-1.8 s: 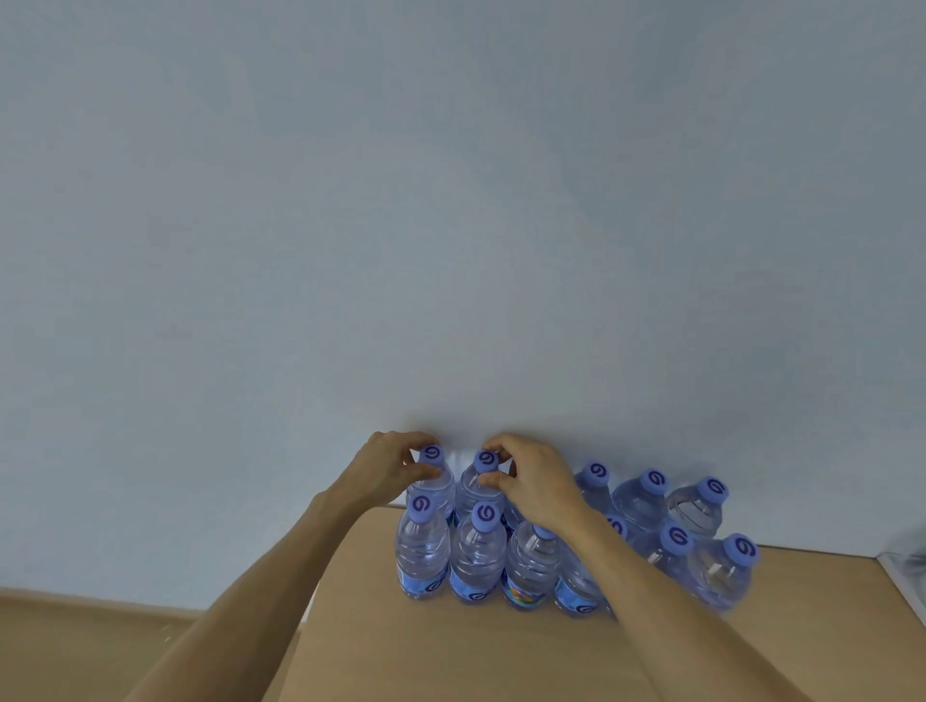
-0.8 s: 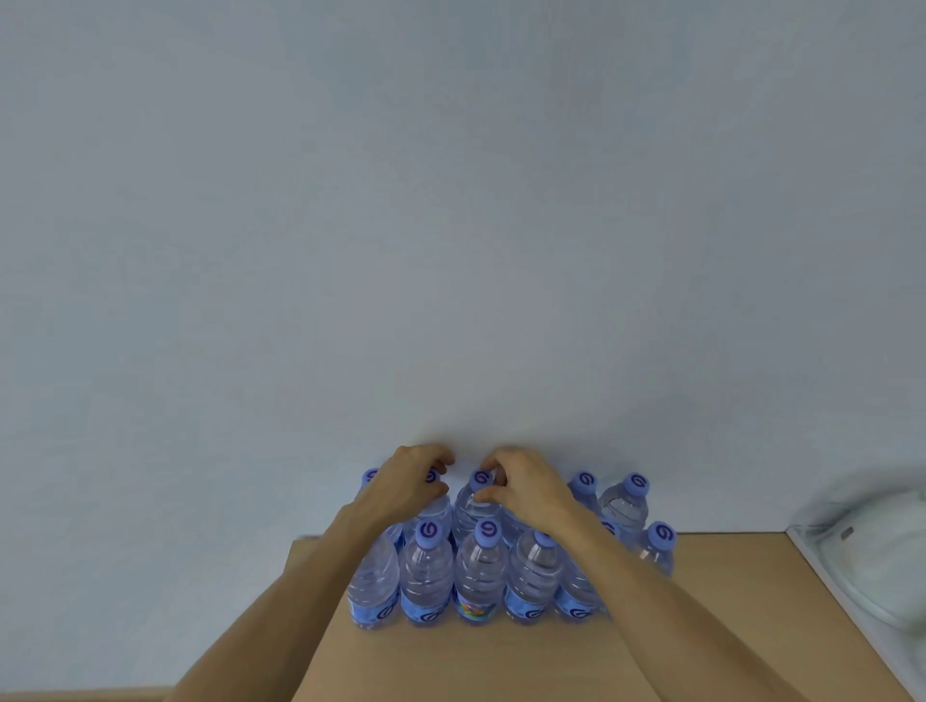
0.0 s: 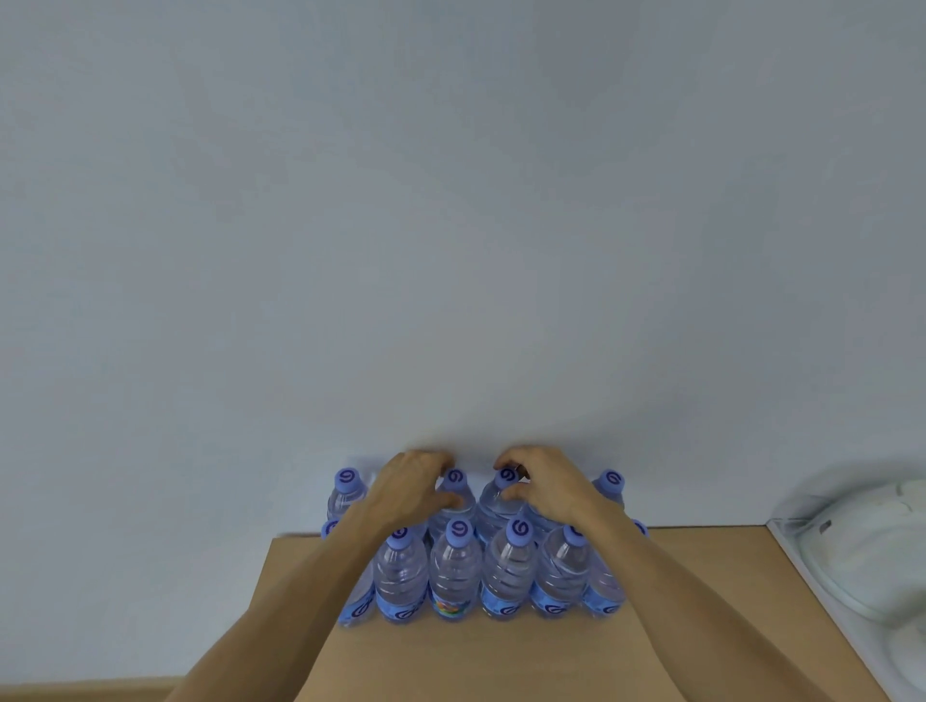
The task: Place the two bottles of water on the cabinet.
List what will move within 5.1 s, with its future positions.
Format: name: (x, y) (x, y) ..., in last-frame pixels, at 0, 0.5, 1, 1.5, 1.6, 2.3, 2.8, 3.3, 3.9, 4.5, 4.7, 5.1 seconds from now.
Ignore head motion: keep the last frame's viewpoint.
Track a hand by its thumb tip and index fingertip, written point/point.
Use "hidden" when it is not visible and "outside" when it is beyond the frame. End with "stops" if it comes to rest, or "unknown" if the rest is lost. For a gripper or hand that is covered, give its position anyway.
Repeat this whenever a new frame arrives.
left hand: (459, 493)/(444, 470) (468, 496)/(437, 480) (463, 487)/(449, 468) (496, 497)/(486, 461) (518, 494)/(509, 460) (561, 488)/(559, 462) (568, 490)/(557, 463) (528, 473)/(525, 455) (339, 532)/(333, 507) (331, 546)/(348, 522) (328, 545)/(346, 522) (345, 547)/(346, 513)
right hand: (503, 493)/(498, 465) (499, 493)/(504, 470) (498, 492)/(507, 472) (530, 490)/(525, 452) (554, 485)/(548, 452) (597, 498)/(614, 481) (596, 496)/(615, 480) (581, 482)/(596, 457) (408, 540)/(398, 507) (389, 555)/(392, 520) stops

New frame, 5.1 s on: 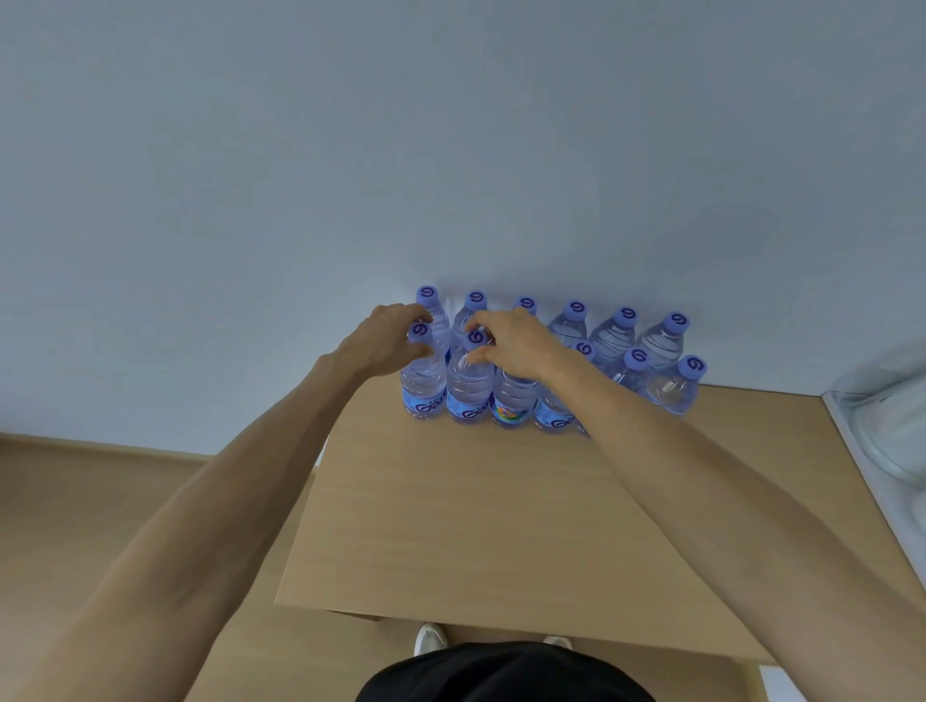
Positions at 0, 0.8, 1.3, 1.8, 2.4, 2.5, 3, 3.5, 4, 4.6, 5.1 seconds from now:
water bottle with blue cap: (469, 381) (471, 379) (473, 379) (474, 380) (474, 382) (474, 383) (476, 381) (477, 382) (490, 374) stops
left hand: (427, 347)/(427, 322) (422, 344)/(423, 329) (433, 348)/(434, 318) (480, 342)/(486, 333) (479, 346)/(484, 335) (479, 346)/(484, 335) (479, 345)/(485, 335) (479, 345)/(486, 335) (534, 350)/(541, 340) (583, 363)/(585, 344) (637, 369)/(643, 337)
right hand: (467, 358)/(469, 329) (467, 352)/(469, 327) (482, 359)/(487, 326) (523, 360)/(521, 345) (517, 363)/(539, 348) (519, 361)/(538, 352) (519, 360)/(533, 352) (524, 362)/(523, 342) (585, 366)/(582, 344) (624, 376)/(636, 353) (678, 388)/(674, 353)

